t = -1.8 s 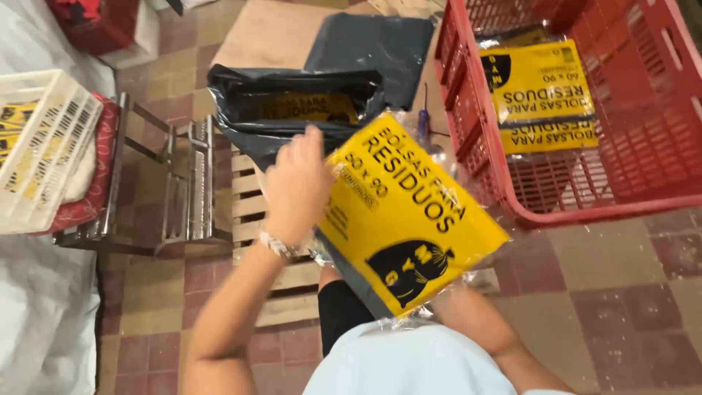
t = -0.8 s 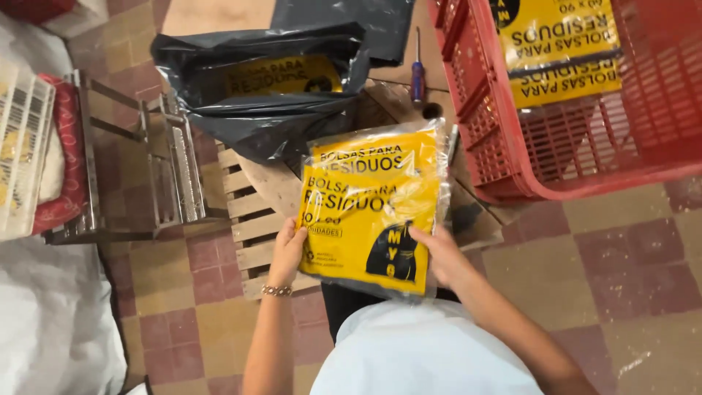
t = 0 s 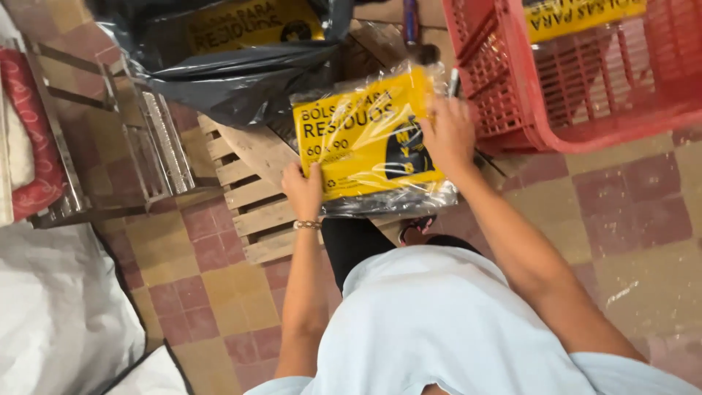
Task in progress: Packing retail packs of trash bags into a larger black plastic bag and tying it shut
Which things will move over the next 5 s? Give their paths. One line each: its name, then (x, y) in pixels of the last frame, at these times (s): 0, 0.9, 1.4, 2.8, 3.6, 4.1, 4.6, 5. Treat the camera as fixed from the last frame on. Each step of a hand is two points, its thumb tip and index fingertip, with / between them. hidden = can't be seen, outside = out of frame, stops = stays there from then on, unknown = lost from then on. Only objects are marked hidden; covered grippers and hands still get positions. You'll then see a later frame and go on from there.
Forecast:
stack of yellow trash bag packs: (371, 143) (341, 151) (293, 179) (303, 186) (271, 211) (41, 29) (160, 41) (166, 29)
large black plastic bag: (225, 55) (225, 55) (225, 55) (225, 55) (225, 55) (225, 55) outside (216, 1)
left hand: (316, 164)/(307, 170) (309, 173)/(294, 165) (322, 208)/(301, 197) (347, 191)/(359, 199) (315, 230)/(313, 226) (193, 41)/(175, 12) outside/(254, 39) outside
right hand: (418, 123)/(431, 110) (426, 155)/(436, 135) (415, 177)/(441, 145) (334, 141)/(361, 121) (311, 199)/(309, 182) (257, 82)/(266, 69) (275, 112)/(288, 108) (280, 97)/(292, 101)

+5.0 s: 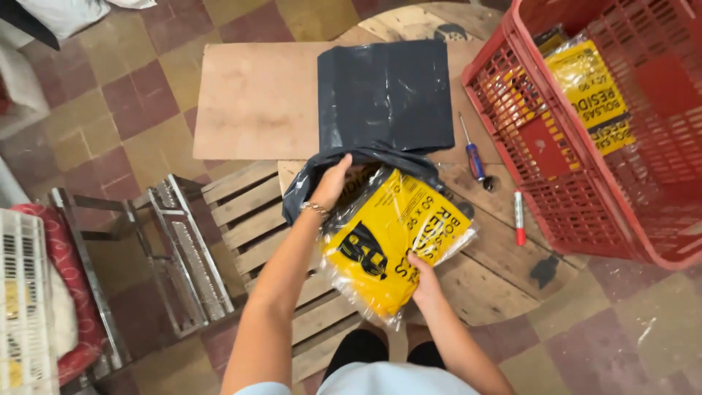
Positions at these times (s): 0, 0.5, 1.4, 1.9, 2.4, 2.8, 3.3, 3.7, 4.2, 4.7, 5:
stack of yellow trash bag packs: (397, 239) (381, 234) (391, 229) (400, 216) (380, 226) (402, 264) (402, 264) (402, 264) (508, 261) (533, 258) (529, 268)
large black plastic bag: (356, 181) (362, 190) (362, 206) (357, 203) (363, 215) (379, 229) (400, 235) (450, 261) (470, 262) (524, 254) (532, 260)
left hand: (353, 155)/(358, 162) (333, 243)/(323, 219) (356, 294)/(358, 290) (425, 222)/(426, 218) (412, 226)/(409, 218) (320, 175)/(318, 166) (328, 169)/(336, 164) (370, 242)/(378, 246) (482, 283)/(492, 268) (513, 262)/(511, 237) (515, 291)/(510, 243)
right hand: (406, 243)/(404, 240) (385, 219)/(384, 218) (364, 218)/(369, 224) (379, 254)/(389, 254) (414, 239)/(419, 243) (391, 267)/(388, 267) (466, 236)/(461, 245) (517, 226)/(524, 237) (544, 241)/(553, 253) (569, 260)/(565, 266) (592, 281)/(578, 281)

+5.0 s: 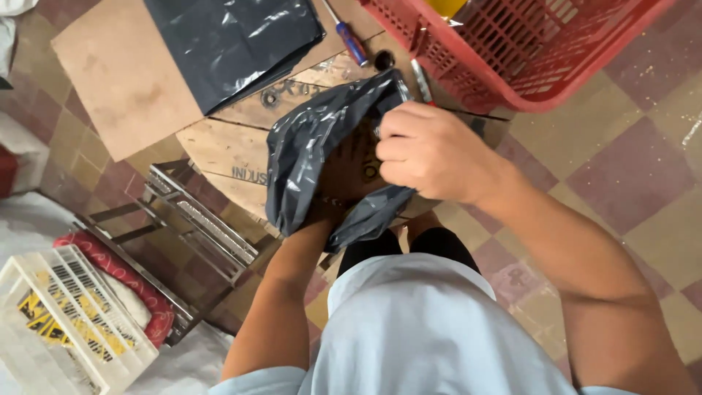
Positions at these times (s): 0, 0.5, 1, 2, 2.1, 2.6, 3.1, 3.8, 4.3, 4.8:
stack of yellow trash bag packs: (356, 165) (316, 207) (322, 190) hidden hidden hidden hidden hidden hidden hidden
large black plastic bag: (335, 162) (358, 164) (337, 180) (300, 225) (324, 195) (352, 156) (341, 160) (342, 157) (340, 174) (347, 160)
screwdriver with blue and red handle: (346, 33) (346, 33) (346, 33) (346, 33) (346, 33) (346, 33) (341, 28) (311, 24) (304, 114) (382, 222)
left hand: (394, 179)/(371, 132) (337, 239)/(327, 218) (311, 242)/(316, 239) (311, 246)/(246, 191) (324, 206)/(302, 176) (341, 170)/(337, 172) (335, 170)/(339, 171) (335, 180)/(338, 163) (331, 181)/(331, 171) (320, 172)/(323, 162)
right hand: (406, 160)/(395, 164) (323, 212)/(335, 212) (310, 203)/(309, 172) (343, 265)/(310, 231) (350, 237)/(286, 189) (361, 162)/(348, 155) (340, 60)/(349, 44) (318, 45)/(321, 20) (283, 112)/(292, 105) (384, 247)/(382, 227)

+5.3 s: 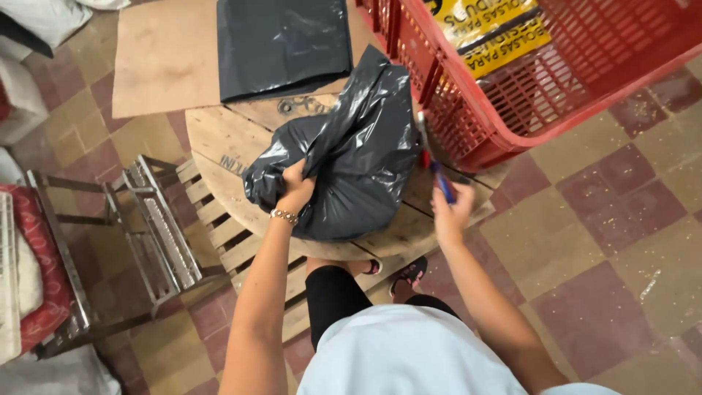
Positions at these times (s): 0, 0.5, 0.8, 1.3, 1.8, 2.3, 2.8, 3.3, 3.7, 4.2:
screwdriver with blue and red handle: (439, 176) hidden hidden hidden hidden (394, 118) stops
left hand: (314, 171)/(316, 165) (325, 175)/(331, 165) (324, 176)/(334, 167) (330, 168)/(340, 162) (305, 176)/(302, 170) (313, 178)/(311, 177) (306, 173)/(299, 173) (299, 178)/(292, 154) (311, 174)/(306, 171) (310, 171)/(302, 169)
right hand: (440, 189)/(455, 184) (428, 153)/(430, 140) (406, 158)/(415, 127) (349, 182)/(337, 158) (354, 163)/(353, 163) (345, 157)/(350, 166) (350, 164)/(352, 155) (346, 163)/(354, 155) (350, 168)/(351, 161) (349, 158)/(359, 161)

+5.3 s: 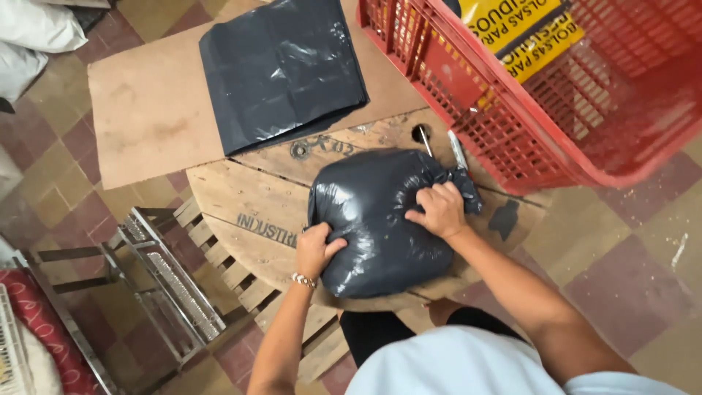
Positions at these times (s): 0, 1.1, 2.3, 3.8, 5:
large black plastic bag: (382, 222) (383, 221) (358, 245) (361, 254) (365, 251)
left hand: (349, 238)/(329, 234) (339, 231)/(320, 242) (426, 238)/(432, 259) (368, 248)/(368, 233) (362, 248)/(358, 242)
right hand: (403, 215)/(424, 201) (426, 213)/(414, 241) (328, 258)/(332, 266) (373, 237)/(379, 235) (379, 245)/(379, 240)

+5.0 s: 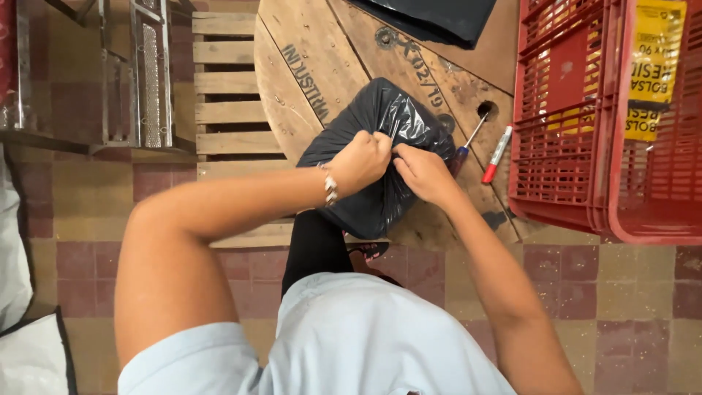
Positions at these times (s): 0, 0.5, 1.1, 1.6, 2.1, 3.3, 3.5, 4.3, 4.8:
large black plastic bag: (378, 157) (373, 143) (376, 128) (377, 130) (377, 136) (381, 151) (379, 149) (382, 147) (375, 141)
left hand: (378, 153)/(378, 147) (384, 141)/(380, 153) (363, 159)/(355, 159) (357, 155)/(347, 160) (409, 151)/(397, 149) (368, 152)/(370, 149) (364, 149)/(368, 147) (383, 120)/(374, 124) (345, 85)/(338, 81)
right hand: (396, 160)/(396, 158) (396, 156)/(415, 159) (402, 145)/(423, 148) (405, 146)/(424, 148) (389, 160)/(385, 149) (375, 157)/(377, 154) (376, 157)/(378, 153) (375, 158)/(378, 174) (392, 202)/(402, 200)

